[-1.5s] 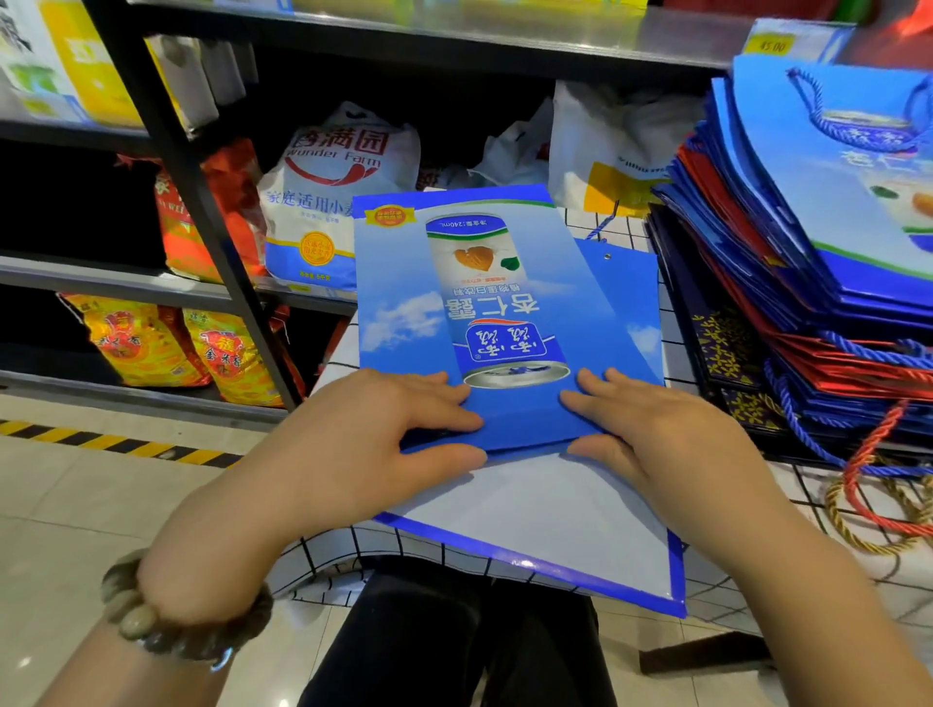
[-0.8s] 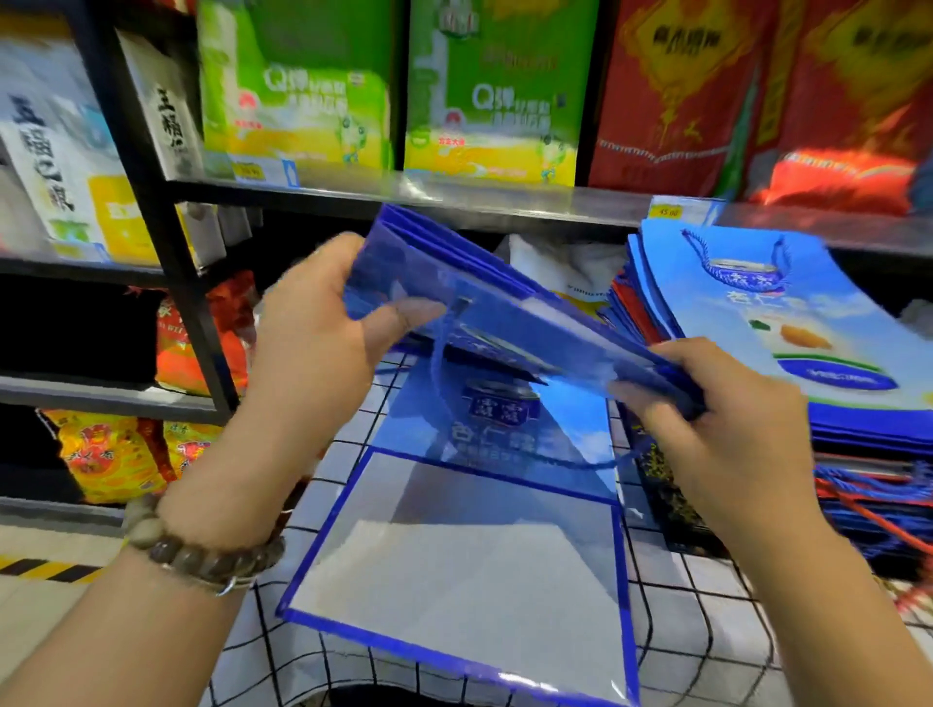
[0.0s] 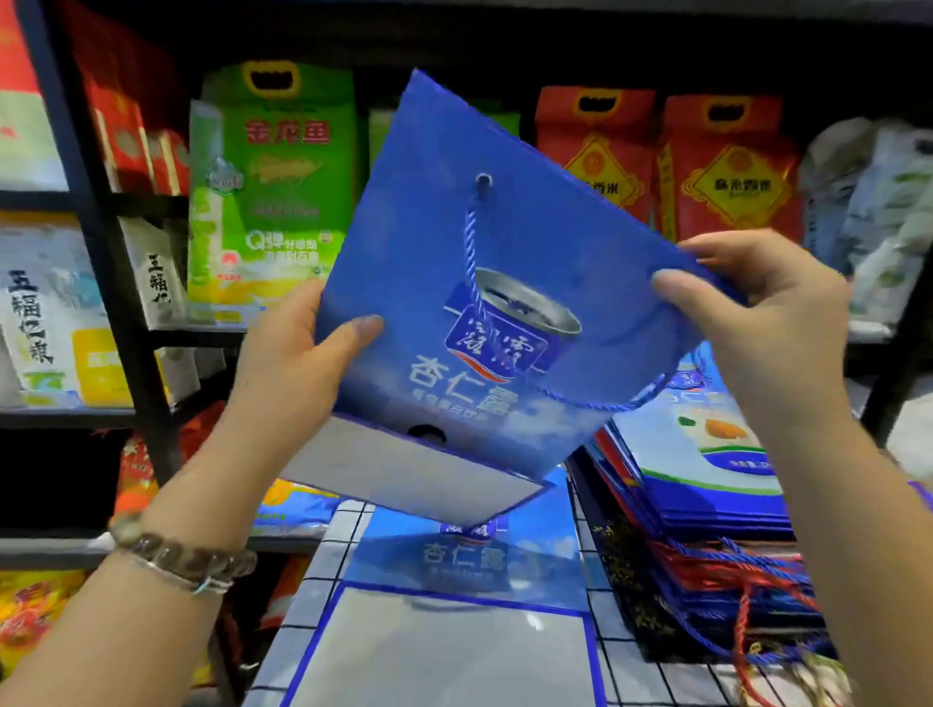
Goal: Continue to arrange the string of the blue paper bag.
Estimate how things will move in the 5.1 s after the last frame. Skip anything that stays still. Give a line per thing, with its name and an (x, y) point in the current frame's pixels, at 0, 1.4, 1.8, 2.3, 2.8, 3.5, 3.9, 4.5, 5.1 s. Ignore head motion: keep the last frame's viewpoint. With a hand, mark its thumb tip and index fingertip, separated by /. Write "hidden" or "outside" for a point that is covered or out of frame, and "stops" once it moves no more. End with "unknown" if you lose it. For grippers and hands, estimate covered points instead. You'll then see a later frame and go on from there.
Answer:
blue paper bag with rope handles: (488, 335) (724, 424) (714, 429) (699, 450) (675, 423) stops
blue paper bag with rope handles: (466, 601) (466, 601) (466, 601) (466, 601) (463, 588) (382, 555) (437, 505) (419, 569) (404, 586)
left hand: (374, 320)/(374, 300) (662, 406)/(649, 376) (709, 440)/(681, 411) (718, 473)/(674, 441) (560, 570)/(529, 513) (492, 571)/(488, 526) (513, 564)/(498, 506) outside/(474, 607) (473, 626)/(467, 527)
right hand: (656, 273)/(681, 246) (778, 413)/(802, 396) (690, 421)/(714, 415) (699, 450)/(682, 444) (525, 420)/(512, 407) (481, 450)/(513, 459) (489, 562)/(494, 562) (528, 515)/(526, 514) (490, 567)/(462, 583)

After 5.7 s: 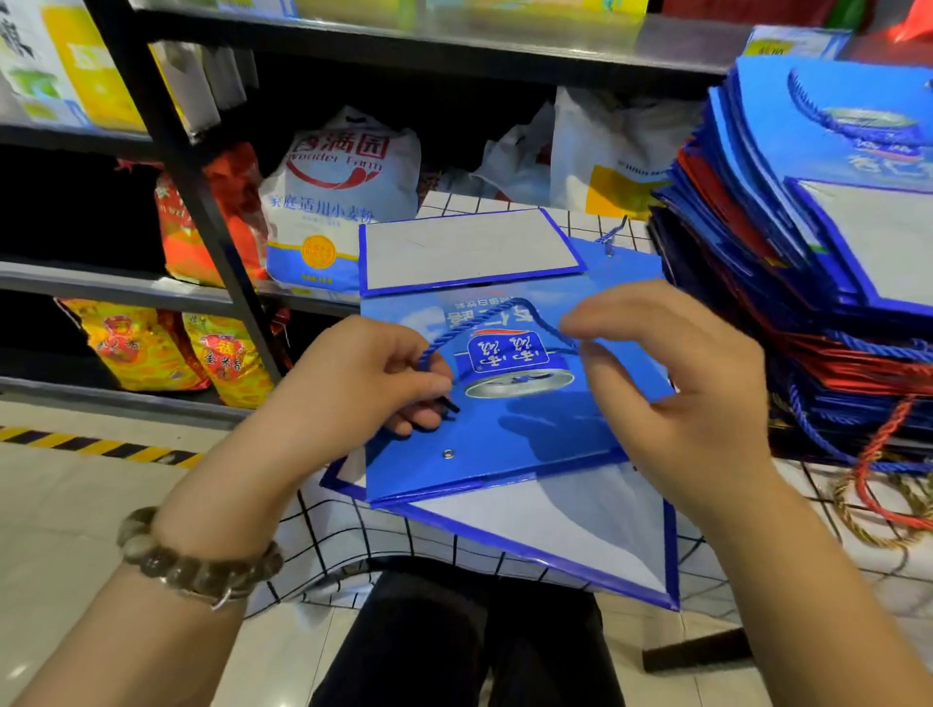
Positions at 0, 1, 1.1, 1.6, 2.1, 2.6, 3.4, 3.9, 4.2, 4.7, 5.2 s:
blue paper bag with rope handles: (488, 338) (495, 343) (498, 343) (503, 337) (510, 337) (514, 330) (496, 236) (524, 272) (520, 347) (507, 350) (519, 346)
left hand: (445, 388)/(446, 392) (461, 418)/(446, 417) (474, 423)/(459, 421) (479, 415)/(490, 318) (480, 409)/(512, 363) (487, 403)/(501, 375) (491, 355)/(442, 263) (594, 427)/(556, 290) (551, 483)/(559, 379) (363, 313)/(359, 310) (363, 280)/(389, 283)
right hand: (568, 353)/(540, 341) (492, 440)/(486, 445) (494, 431)/(486, 438) (488, 421)/(501, 437) (495, 441)/(509, 464) (499, 463)/(508, 469) (578, 245)/(541, 268) (622, 325)/(590, 299) (615, 423)/(623, 484) (505, 413)/(519, 341) (504, 412)/(521, 338)

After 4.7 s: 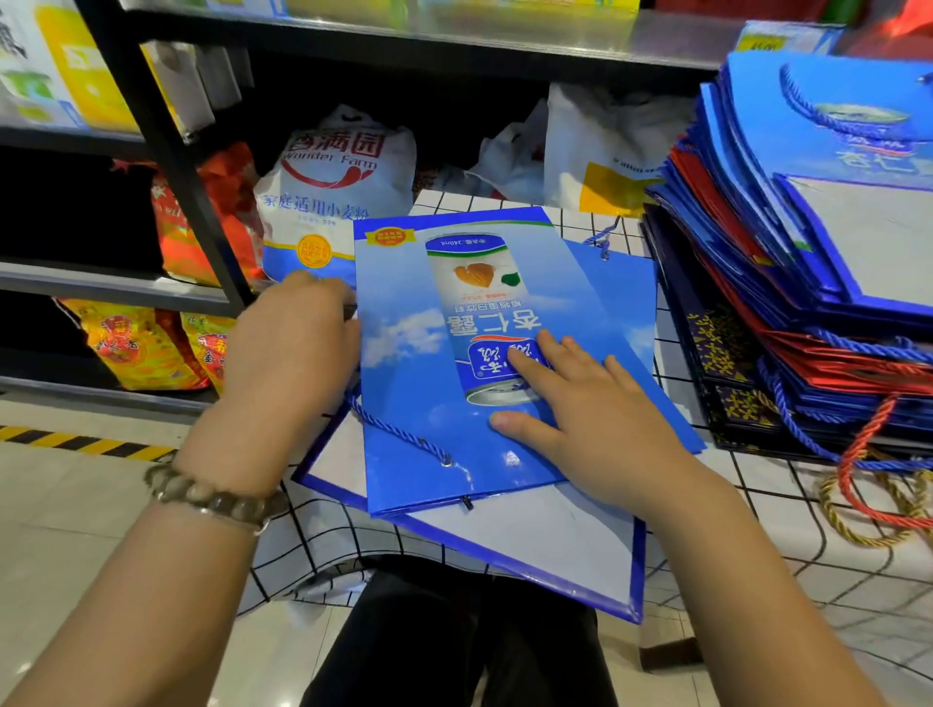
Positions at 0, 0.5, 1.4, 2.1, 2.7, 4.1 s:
left hand: (350, 313)/(346, 310) (348, 280)/(373, 283) (627, 405)/(602, 381) (592, 438)/(545, 456) (565, 417)/(522, 433) (618, 404)/(568, 436)
right hand: (490, 413)/(506, 340) (489, 411)/(508, 337) (617, 398)/(615, 376) (619, 405)/(609, 390) (594, 418)/(582, 405) (620, 421)/(589, 376)

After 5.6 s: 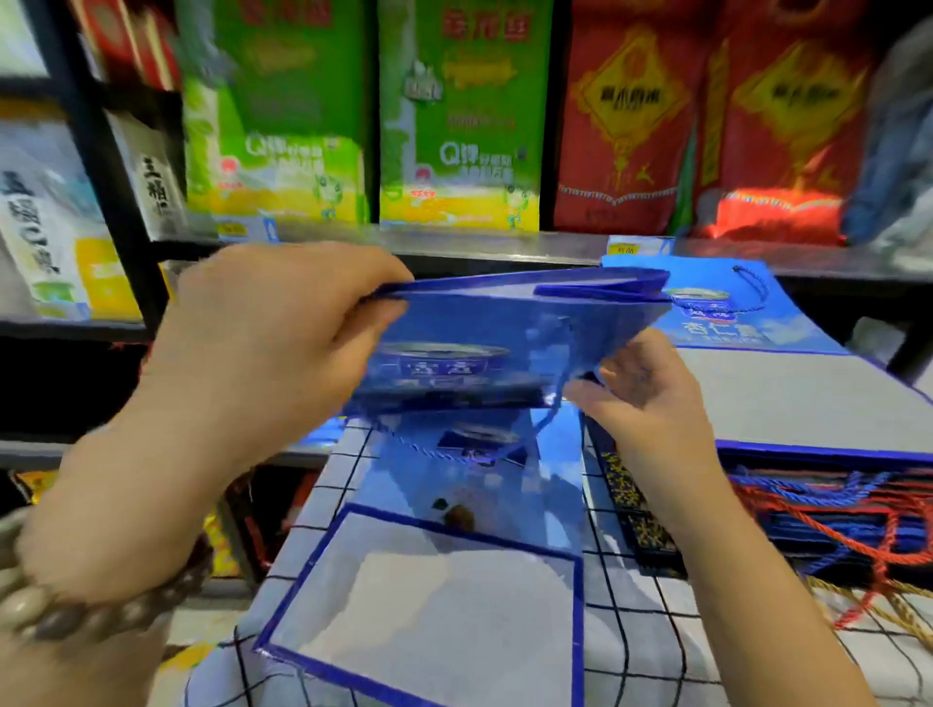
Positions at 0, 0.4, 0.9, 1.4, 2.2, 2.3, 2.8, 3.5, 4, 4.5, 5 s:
blue paper bag with rope handles: (474, 350) (489, 323) (615, 267) (754, 345) (738, 356) (732, 360) (718, 362) (722, 342) stops
blue paper bag with rope handles: (459, 525) (459, 525) (459, 525) (459, 525) (459, 525) (459, 525) (459, 525) (459, 525) (374, 456) (438, 435) (426, 475)
left hand: (399, 293)/(413, 282) (366, 204)/(259, 104) (513, 189)/(501, 184) (693, 339)/(651, 298) (772, 362)/(730, 318) (763, 386)/(723, 347) (746, 376)/(730, 366) (575, 500)/(544, 444) (489, 460)/(496, 452) (542, 522)/(533, 462) (428, 612)/(500, 541)
right hand: (558, 386)/(580, 342) (636, 174)/(649, 225) (734, 292)/(749, 241) (827, 363)/(873, 383) (733, 336)/(752, 317) (726, 352)/(730, 348) (720, 372)/(723, 365) (480, 407)/(499, 390) (524, 419)/(523, 423) (521, 545)/(504, 514) (544, 444)/(544, 439)

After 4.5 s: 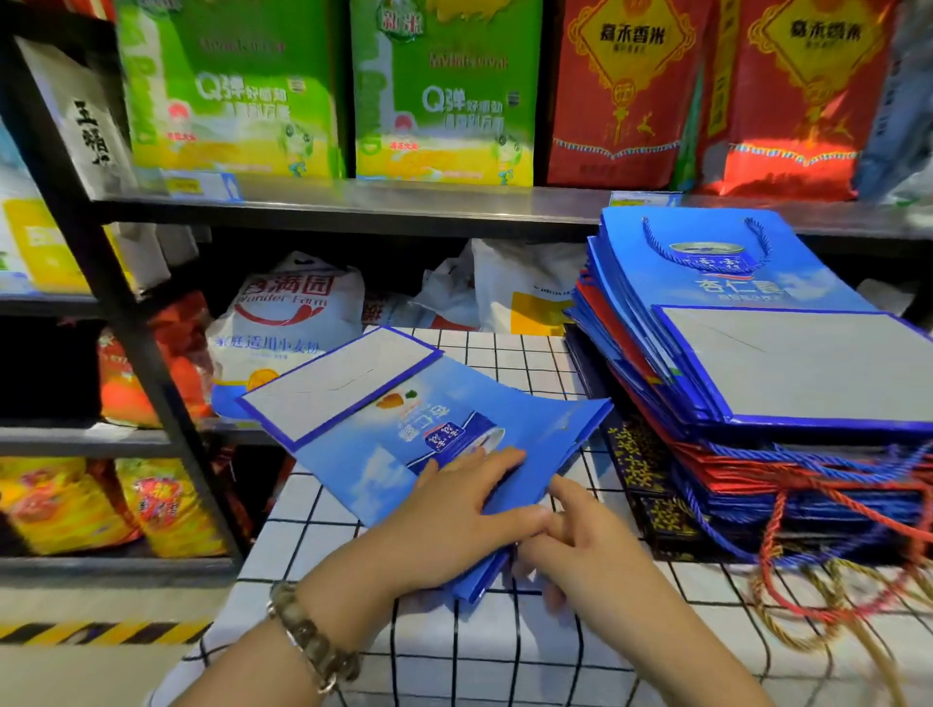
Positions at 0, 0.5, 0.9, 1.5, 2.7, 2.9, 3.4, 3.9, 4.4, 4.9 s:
blue paper bag with rope handles: (430, 430) (421, 479) (426, 477) (428, 475) (415, 479) (414, 476) (411, 475) (415, 472) (418, 465) (419, 450)
left hand: (549, 517)/(534, 445) (422, 624)/(501, 536) (443, 474)/(431, 481) (499, 427)/(519, 448) (501, 550)/(497, 552) (496, 540)/(494, 547) (513, 553)/(497, 550) (516, 539)/(528, 534) (469, 496)/(466, 503) (339, 396)/(365, 379)
right hand: (525, 541)/(505, 506) (550, 429)/(549, 422) (498, 416)/(512, 453) (505, 535)/(544, 562) (495, 518)/(512, 520) (487, 516)/(526, 539) (512, 533)/(501, 551) (522, 543)/(508, 562) (520, 562)/(516, 542) (497, 526)/(492, 518)

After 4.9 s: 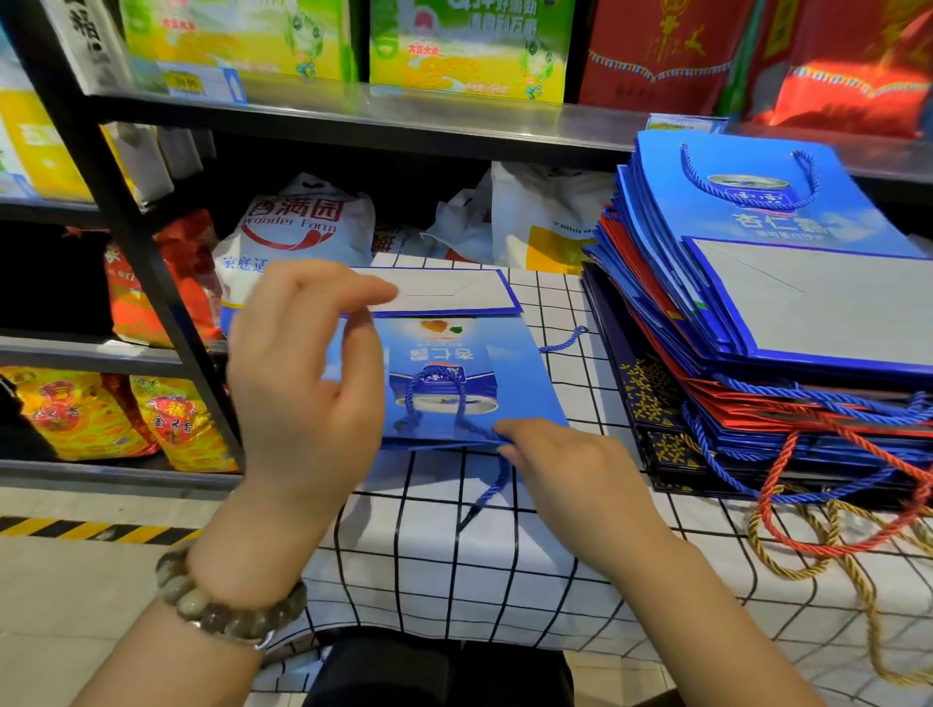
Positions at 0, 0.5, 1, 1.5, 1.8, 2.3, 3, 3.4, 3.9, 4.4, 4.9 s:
blue paper bag with rope handles: (430, 364) (541, 269) (478, 359) (469, 362) stops
left hand: (351, 297)/(377, 283) (509, 386)/(501, 306) (431, 378)/(437, 366) (393, 361)/(367, 371) (356, 414)/(375, 415) (462, 399)/(485, 403) (540, 395)/(531, 401) (527, 374)/(510, 407) (557, 379)/(543, 390) (545, 474)/(539, 431) (544, 439)/(528, 434)
right hand: (503, 446)/(498, 440) (559, 376)/(554, 358) (453, 502)/(449, 512) (483, 420)/(483, 405) (487, 417)/(484, 402) (475, 427)/(481, 395) (562, 367)/(549, 370) (567, 361)/(559, 337) (548, 408)/(533, 388) (543, 434)/(555, 447) (544, 440)/(550, 457)

